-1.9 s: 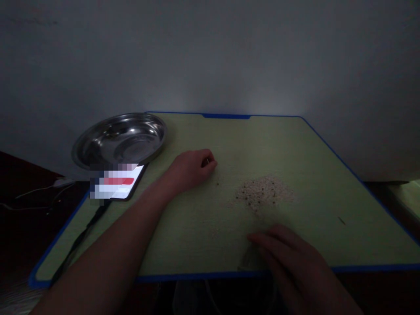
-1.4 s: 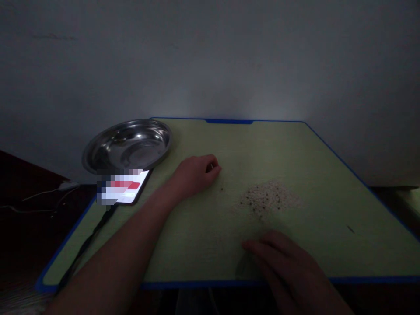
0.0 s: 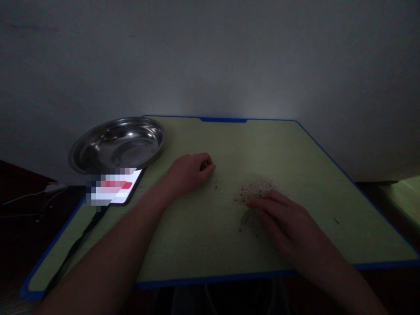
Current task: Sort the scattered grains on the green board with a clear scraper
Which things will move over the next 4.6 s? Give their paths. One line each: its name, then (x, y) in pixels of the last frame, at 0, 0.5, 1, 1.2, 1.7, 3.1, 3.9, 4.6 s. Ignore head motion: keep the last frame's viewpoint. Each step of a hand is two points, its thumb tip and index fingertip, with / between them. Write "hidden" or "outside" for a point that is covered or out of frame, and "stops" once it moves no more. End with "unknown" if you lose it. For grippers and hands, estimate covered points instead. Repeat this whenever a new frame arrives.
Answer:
clear plastic scraper: (250, 219) (254, 238) (248, 240) (247, 243) (257, 253) (269, 255) (288, 201) (280, 208)
right hand: (261, 212)/(242, 207) (268, 231)/(248, 225) (263, 233)/(244, 227) (261, 236)/(242, 229) (274, 244)/(252, 237) (285, 250)/(261, 243) (296, 196)/(281, 191) (290, 203)/(273, 199)

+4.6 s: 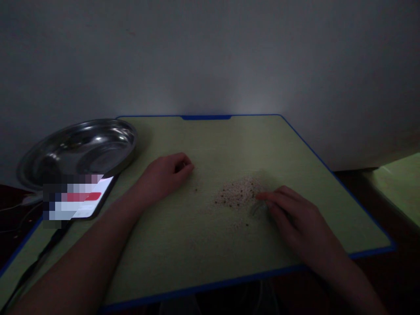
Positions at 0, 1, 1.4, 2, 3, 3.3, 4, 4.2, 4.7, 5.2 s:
clear plastic scraper: (260, 209) (255, 238) (246, 263) (263, 187) (266, 219) (271, 232) (275, 236) (280, 238) (274, 244) (274, 258)
left hand: (192, 167)/(189, 172) (179, 164)/(185, 158) (181, 166)/(183, 161) (176, 161)/(183, 159) (174, 165)/(183, 159) (174, 167)/(184, 162) stops
right hand: (269, 204)/(254, 199) (268, 232)/(250, 229) (262, 257)/(241, 255) (272, 182)/(260, 178) (276, 211)/(259, 210) (280, 224)/(263, 223) (285, 230)/(267, 227) (287, 228)/(271, 226) (281, 233)/(264, 232) (284, 252)/(265, 246)

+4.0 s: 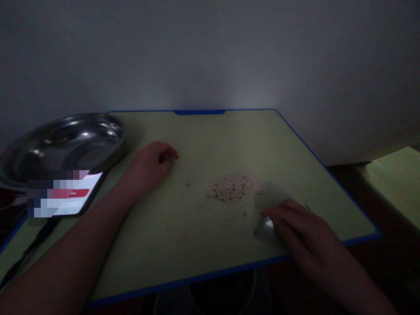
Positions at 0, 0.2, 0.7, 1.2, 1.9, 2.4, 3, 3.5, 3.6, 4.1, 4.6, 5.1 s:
clear plastic scraper: (266, 228) (271, 230) (264, 236) (263, 250) (255, 218) (251, 222) (249, 233) (244, 245) (246, 252) (236, 258) (243, 215) (254, 209)
stainless steel bowl: (63, 151) (63, 151) (63, 151) (63, 151) (63, 151) (63, 151) (63, 151) (63, 151) (63, 151) (63, 151) (63, 151) (42, 145)
left hand: (167, 161)/(176, 159) (167, 161)/(176, 159) (167, 161)/(176, 159) (167, 163)/(176, 160) (167, 162)/(177, 160) (166, 163)/(176, 160) (167, 164)/(177, 161) (167, 164)/(178, 161) (166, 164)/(178, 162) (165, 164)/(178, 162) (139, 155)/(146, 148) (27, 169)/(36, 168)
right hand: (275, 223)/(258, 220) (277, 220)/(262, 219) (271, 225)/(255, 225) (273, 243)/(255, 238) (266, 215)/(250, 213) (263, 215)/(247, 211) (261, 228)/(244, 224) (257, 240)/(238, 236) (262, 244)/(242, 238) (255, 246)/(234, 242) (257, 217)/(244, 205) (265, 210)/(252, 198)

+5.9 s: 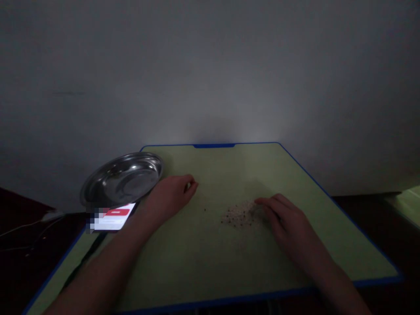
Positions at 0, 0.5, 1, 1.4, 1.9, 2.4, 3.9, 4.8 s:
clear plastic scraper: (259, 213) (252, 212) (263, 199) (233, 206) (228, 215) (241, 210) (250, 246) (233, 251)
pile of mixed grains: (241, 216) (238, 214) (243, 214) (231, 220) (223, 227) (226, 220) stops
left hand: (195, 186)/(193, 189) (194, 185)/(194, 189) (198, 180)/(197, 181) stops
right hand: (265, 206)/(254, 202) (262, 207)/(250, 205) (269, 193)/(266, 195) (238, 199)/(235, 203) (232, 212)/(226, 214) (247, 206)/(243, 206) (262, 241)/(252, 239) (249, 244)/(235, 242)

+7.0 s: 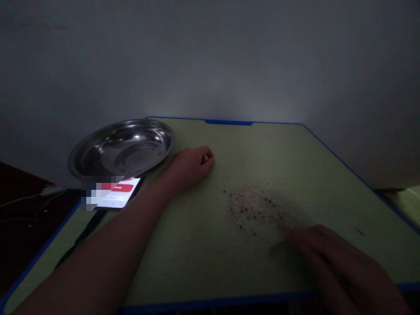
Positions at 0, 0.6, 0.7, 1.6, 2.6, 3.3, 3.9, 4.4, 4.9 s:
clear plastic scraper: hidden (267, 235) (265, 235) (264, 248) (250, 269) (250, 273) (248, 274) (241, 283) (251, 270)

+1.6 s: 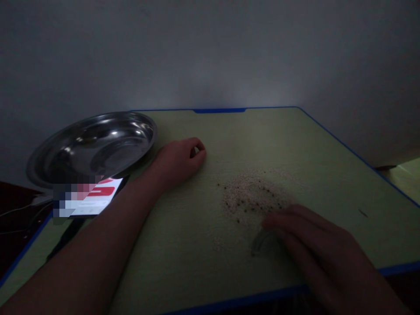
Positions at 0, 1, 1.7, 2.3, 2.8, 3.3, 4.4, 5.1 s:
clear plastic scraper: (264, 243) (249, 268) (249, 274) (247, 276) (239, 286) (250, 270) (277, 209) (364, 211)
pile of mixed grains: (253, 196) (253, 196) (253, 196) (253, 196) (253, 196) (253, 196) (244, 194) (244, 192)
right hand: (287, 231)/(262, 227) (270, 255)/(244, 255) (274, 258)/(247, 258) (273, 262)/(244, 268) (262, 268)/(239, 275) (278, 255)/(254, 252) (284, 202)/(273, 205) (380, 212)/(361, 209)

